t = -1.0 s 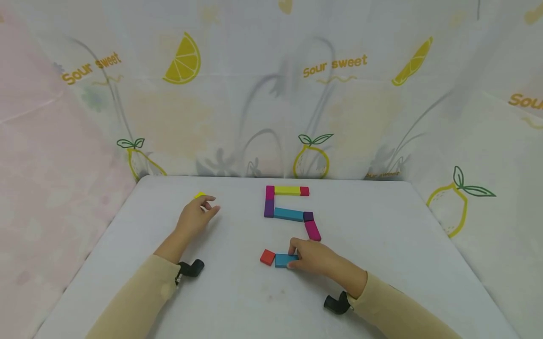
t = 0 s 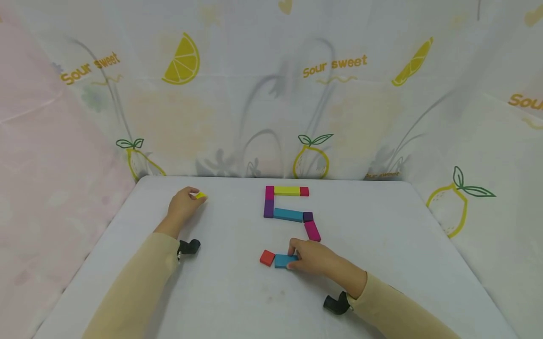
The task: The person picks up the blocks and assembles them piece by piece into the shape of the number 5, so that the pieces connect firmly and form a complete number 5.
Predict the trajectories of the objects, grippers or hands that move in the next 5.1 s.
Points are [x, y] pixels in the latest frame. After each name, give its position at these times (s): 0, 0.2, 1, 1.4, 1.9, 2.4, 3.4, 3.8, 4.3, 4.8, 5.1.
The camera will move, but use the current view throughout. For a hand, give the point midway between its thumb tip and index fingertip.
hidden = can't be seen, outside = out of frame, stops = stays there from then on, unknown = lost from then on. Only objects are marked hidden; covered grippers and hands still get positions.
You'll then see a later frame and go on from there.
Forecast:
small yellow square block: [200, 196] [200, 196] [201, 197] [201, 198] [203, 199] [205, 203] [223, 214] [230, 218] [241, 227] [247, 235] [249, 238]
left hand: [195, 195] [195, 196] [195, 198] [195, 199] [197, 200] [200, 205] [218, 216] [225, 220] [236, 229] [242, 237] [243, 242]

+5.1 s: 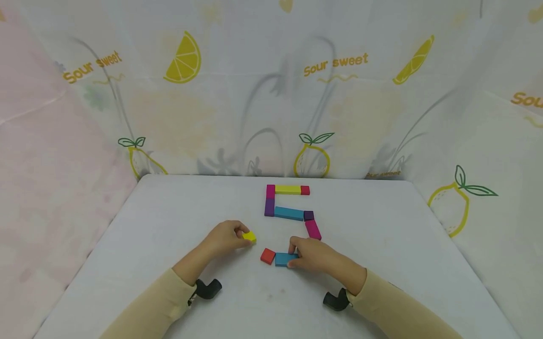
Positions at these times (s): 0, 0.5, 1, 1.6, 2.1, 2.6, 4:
small yellow square block: [249, 236] [251, 240] [252, 241] [253, 241] [256, 244] stops
left hand: [244, 240] [246, 243] [248, 244] [248, 243] [252, 247] stops

